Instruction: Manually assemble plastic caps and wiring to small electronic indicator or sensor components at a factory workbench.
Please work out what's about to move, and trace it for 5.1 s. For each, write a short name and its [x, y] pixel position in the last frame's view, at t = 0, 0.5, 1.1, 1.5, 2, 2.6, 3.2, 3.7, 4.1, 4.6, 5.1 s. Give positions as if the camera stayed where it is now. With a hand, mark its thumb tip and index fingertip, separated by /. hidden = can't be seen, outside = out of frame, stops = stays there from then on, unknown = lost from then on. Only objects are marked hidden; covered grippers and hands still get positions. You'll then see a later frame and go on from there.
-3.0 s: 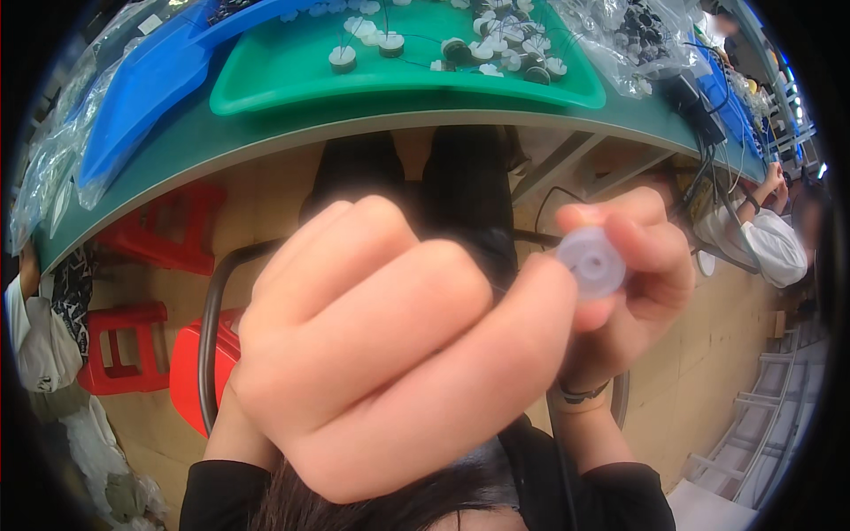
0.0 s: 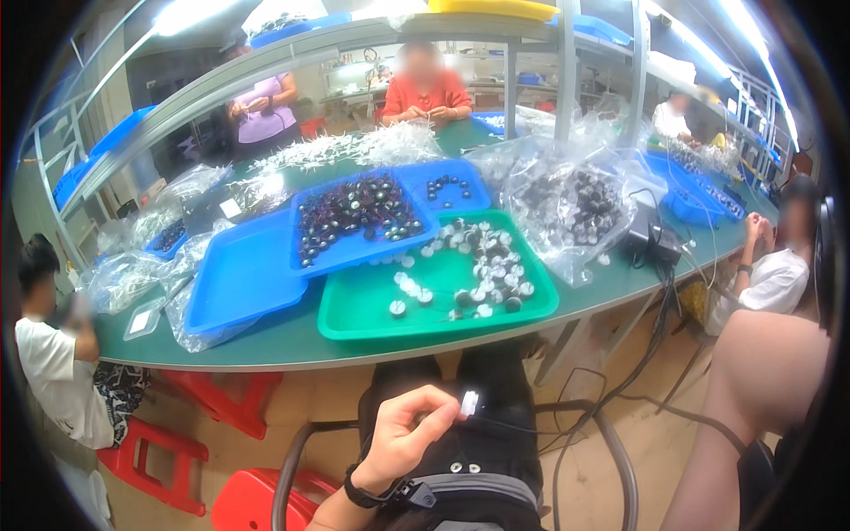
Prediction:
wired component with translucent white cap: [469, 404] [477, 412] [490, 405] [498, 426] [499, 427] [509, 434] [510, 442] [509, 434] stops
left hand: [449, 409]/[458, 412] [451, 417]/[460, 420] [463, 413]/[469, 408] [470, 430]/[473, 423] [475, 442]/[465, 435] [468, 442]/[472, 436] [483, 457]/[474, 435] [495, 449]/[468, 434] [491, 454]/[468, 442] [483, 439]/[462, 429] [496, 450]/[476, 430]

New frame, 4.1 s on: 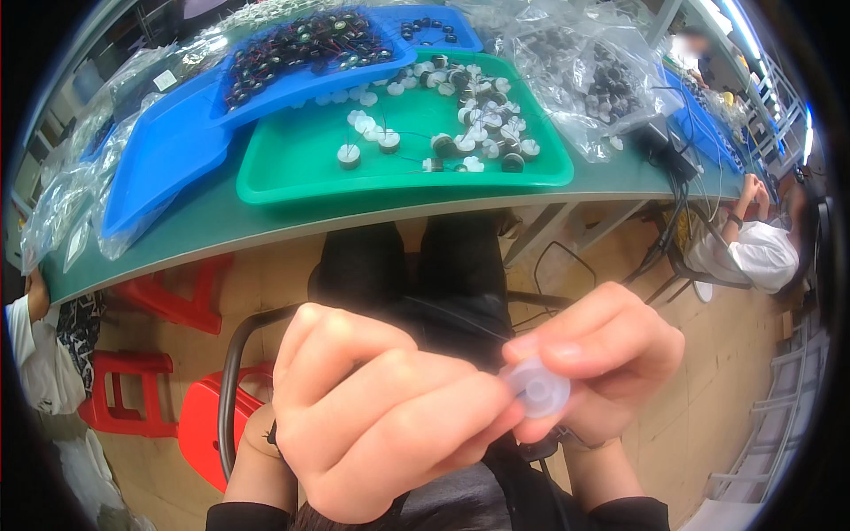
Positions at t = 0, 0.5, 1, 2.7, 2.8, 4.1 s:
wired component with translucent white cap: [538, 389] [543, 374] [538, 383] [541, 355] [541, 355] [531, 357]
left hand: [503, 403]/[473, 389] [498, 385]/[463, 366] [523, 410]/[487, 370] [487, 366]/[463, 362] [487, 365]/[464, 361] [469, 369]/[471, 360]
right hand: [499, 440]/[548, 359] [500, 417]/[556, 347] [492, 424]/[549, 358] [507, 418]/[553, 327] [507, 417]/[552, 328] [496, 406]/[539, 331]

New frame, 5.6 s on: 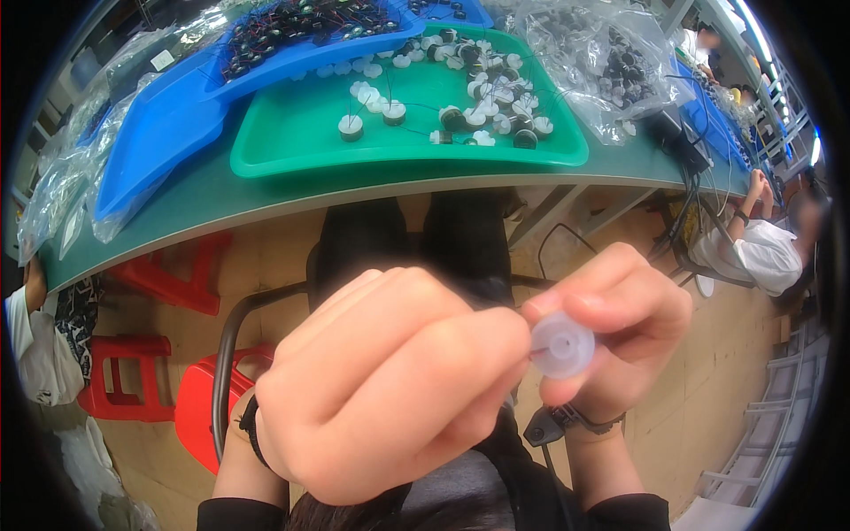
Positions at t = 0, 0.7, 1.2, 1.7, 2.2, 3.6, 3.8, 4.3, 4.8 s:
wired component with translucent white cap: [562, 345] [553, 346] [551, 347] [563, 356] [552, 336] [530, 313] [518, 327] [529, 316] [497, 334]
left hand: [478, 343]/[495, 343] [480, 352]/[512, 341] [469, 354]/[504, 342] [491, 367]/[505, 353] [490, 347]/[493, 325] [481, 314]/[464, 232] [476, 325]/[478, 236] [495, 340]/[504, 261] [485, 336]/[486, 255]
right hand: [534, 423]/[570, 310] [507, 415]/[553, 316] [511, 423]/[553, 316] [512, 404]/[566, 331] [503, 389]/[565, 316] [513, 342]/[544, 294] [512, 346]/[529, 303] [519, 340]/[543, 287] [505, 349]/[505, 305]

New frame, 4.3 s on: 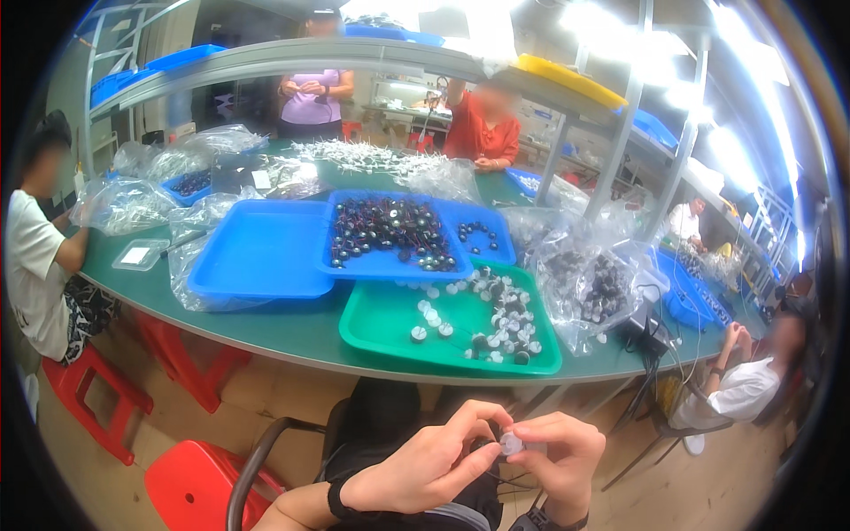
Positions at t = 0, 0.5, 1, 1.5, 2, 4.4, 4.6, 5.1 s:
wired component with translucent white cap: [510, 443] [494, 452] [467, 445] [536, 390] [579, 347] [600, 363] [587, 331] [558, 310]
clear bag of white plastic caps: [478, 40] [478, 40] [478, 40] [478, 40] [478, 40] [462, 24] [433, 40] [469, 187]
left hand: [493, 452]/[500, 418] [487, 452]/[492, 415] [479, 456]/[482, 421] [558, 385]/[554, 361] [584, 280]/[557, 263] outside outside [461, 65]/[465, 64]
right hand: [504, 459]/[518, 430] [496, 461]/[499, 437] [474, 465]/[480, 426] [544, 397]/[549, 370] [582, 360]/[590, 336] [601, 371]/[605, 358] [588, 339]/[590, 330] [561, 317]/[563, 308]

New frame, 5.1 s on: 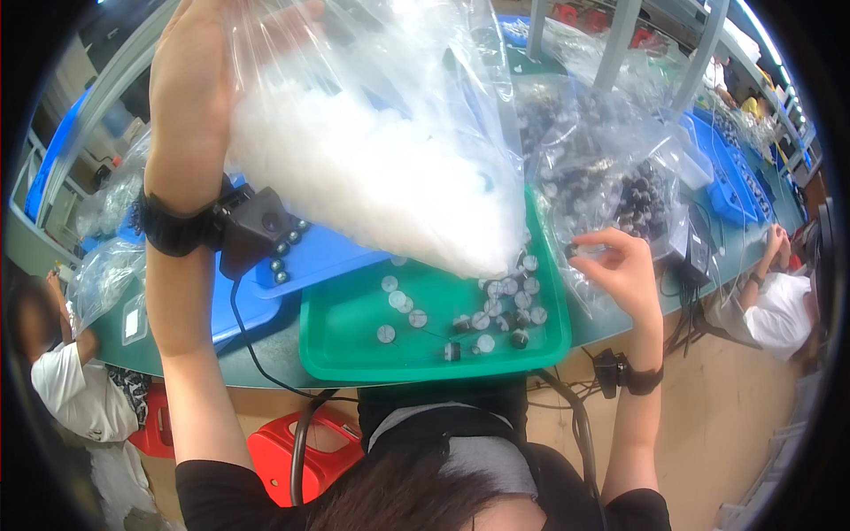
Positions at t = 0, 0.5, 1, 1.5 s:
clear bag of white plastic caps: [379, 139] [428, 164] [472, 163] [423, 187]
left hand: outside outside [268, 5]/outside [263, 82]/[285, 74]
right hand: [578, 263]/[582, 245] [571, 264]/[568, 249] [585, 239]/[576, 243] [568, 244]/[562, 276]

